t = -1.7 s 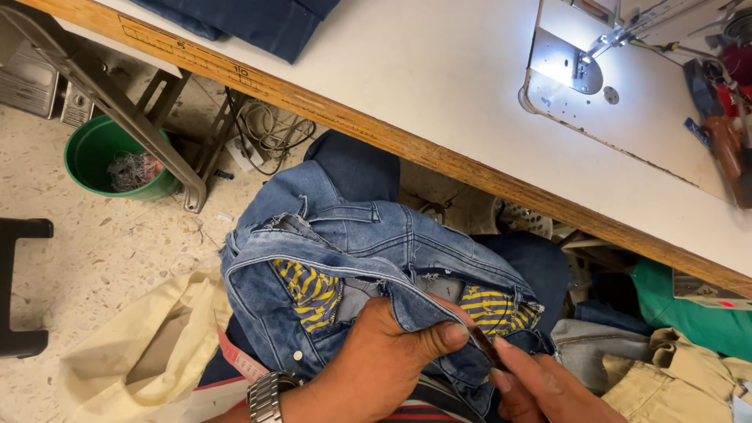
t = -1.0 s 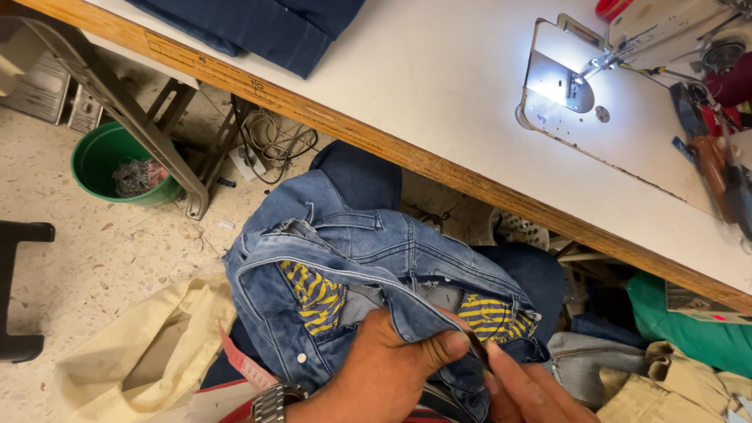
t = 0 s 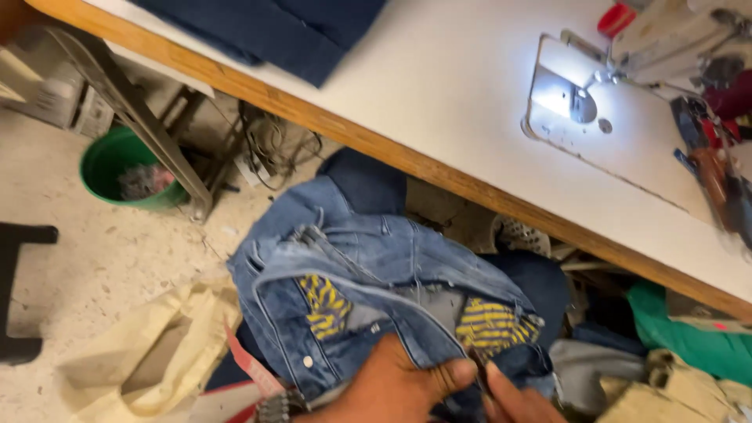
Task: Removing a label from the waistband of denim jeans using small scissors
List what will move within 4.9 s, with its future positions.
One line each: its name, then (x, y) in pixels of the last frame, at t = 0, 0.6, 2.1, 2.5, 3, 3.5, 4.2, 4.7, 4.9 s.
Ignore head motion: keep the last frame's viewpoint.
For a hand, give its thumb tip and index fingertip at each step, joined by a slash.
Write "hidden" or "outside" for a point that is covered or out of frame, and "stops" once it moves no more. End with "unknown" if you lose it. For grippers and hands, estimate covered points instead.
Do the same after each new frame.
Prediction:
small metal cutting tool: (482, 375) (470, 369) outside outside outside (473, 409) (494, 394) (485, 388) (486, 388)
left hand: (477, 359)/(490, 328) (457, 351)/(467, 329) (479, 398)/(462, 389) (475, 399)/(455, 390) (478, 405)/(459, 386) outside/(475, 401) (486, 401)/(494, 353) (494, 407)/(506, 335) (497, 407)/(508, 338)
right hand: (489, 386)/(487, 368) (477, 404)/(480, 360) outside outside outside outside/(471, 396) (520, 421)/(514, 380) (510, 421)/(501, 379) (508, 414)/(503, 372)

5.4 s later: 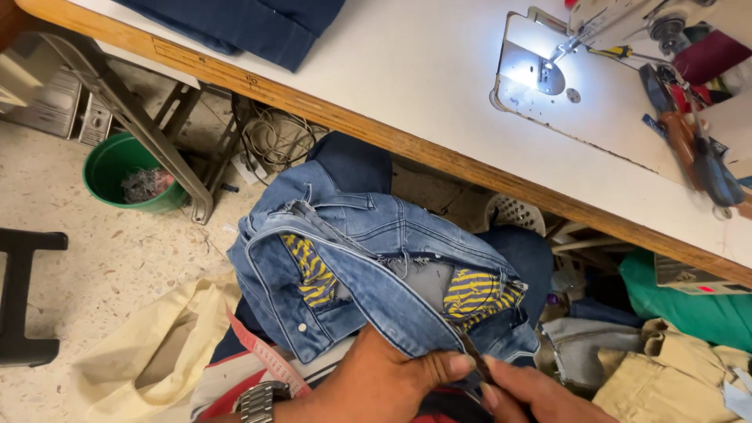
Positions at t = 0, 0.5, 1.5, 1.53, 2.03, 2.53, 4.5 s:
small metal cutting tool: (478, 362) (482, 386) outside outside outside hidden outside
left hand: (476, 360)/(478, 289) (470, 365)/(465, 291) (477, 379)/(481, 340) (477, 380)/(482, 333) (475, 362)/(453, 367) (475, 301)/(479, 351) (466, 336)/(451, 353)
right hand: (491, 395)/(492, 360) (491, 371)/(495, 395) outside/(492, 412) outside/(492, 415) outside/(479, 414) (471, 384)/(483, 379) outside/(534, 401)

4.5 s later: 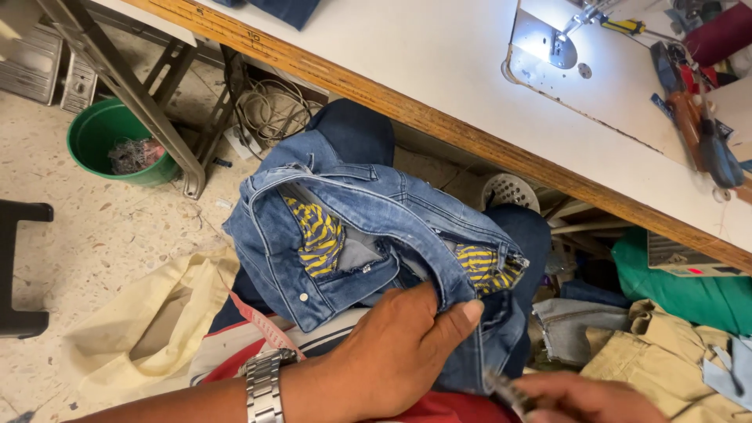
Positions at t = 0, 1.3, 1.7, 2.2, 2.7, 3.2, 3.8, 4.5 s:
small metal cutting tool: (505, 394) (493, 287) (480, 272) (474, 283) (472, 286) hidden hidden (468, 284)
left hand: (474, 307)/(457, 324) (424, 277)/(402, 287) (419, 273)/(390, 291) (438, 313)/(414, 294) (401, 317)/(413, 304) (414, 313)/(404, 309) (428, 337)/(428, 310) (452, 383)/(417, 385)
right hand: (542, 407)/(530, 373) (463, 299)/(455, 290) (450, 287)/(440, 276) (438, 297)/(443, 277) (450, 291)/(445, 281) (447, 306)/(445, 289) (457, 313)/(455, 302) (444, 313)/(454, 305)

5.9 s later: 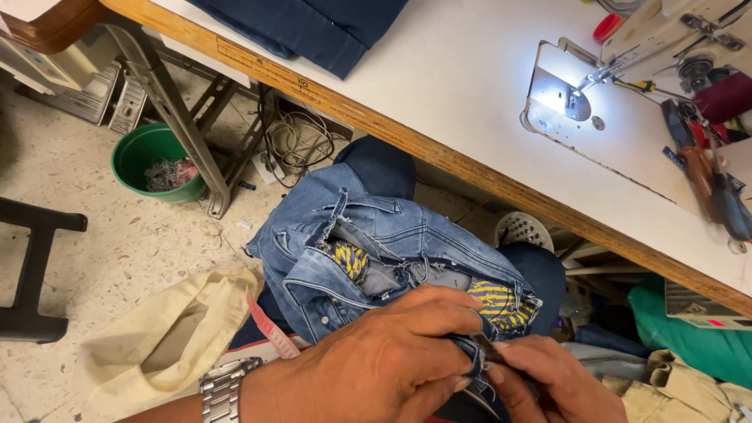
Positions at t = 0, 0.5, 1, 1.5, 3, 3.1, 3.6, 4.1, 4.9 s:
blue denim jeans with yellow striped pockets: (391, 269) (391, 268) (392, 258) (408, 265) (402, 257) (395, 262) (392, 258) (399, 247) (399, 255)
small metal cutting tool: (489, 350) (508, 352) (512, 347) hidden (442, 318) (472, 278) (464, 290) (501, 293) (591, 301)
left hand: (467, 374)/(441, 386) (457, 383)/(450, 388) (448, 375)/(443, 375) (383, 248)/(381, 235) (429, 309)/(411, 306) (423, 312)/(403, 307) (422, 310)/(395, 306) (413, 315)/(391, 309) (391, 344)/(373, 335)
right hand: (496, 364)/(500, 343) (507, 369)/(514, 343) (509, 362)/(516, 343) (531, 314)/(528, 305) (452, 308)/(457, 314) (472, 305)/(476, 313) (467, 309)/(470, 314) (451, 332)/(464, 293) (528, 298)/(537, 309)

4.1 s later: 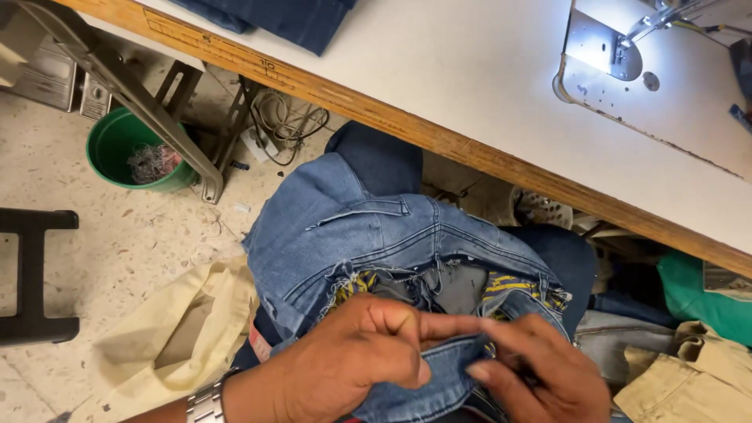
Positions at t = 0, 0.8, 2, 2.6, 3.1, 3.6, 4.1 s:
blue denim jeans with yellow striped pockets: (405, 273) (406, 280) (402, 277) (400, 280) (397, 283) (397, 286) (401, 293)
small metal cutting tool: (526, 304) (646, 332) (535, 333) (520, 303) (502, 333) (485, 364) (609, 308)
left hand: (427, 372)/(399, 369) (402, 392)/(380, 387) (457, 377)/(465, 358) (473, 404)/(477, 383) outside/(477, 396) (443, 415)/(471, 400) outside/(450, 361)
right hand: (471, 366)/(486, 321) (564, 324)/(575, 336) (527, 358)/(522, 324) (506, 343)/(512, 356) (520, 325)/(526, 340) (499, 362)/(505, 379) (583, 318)/(568, 334)

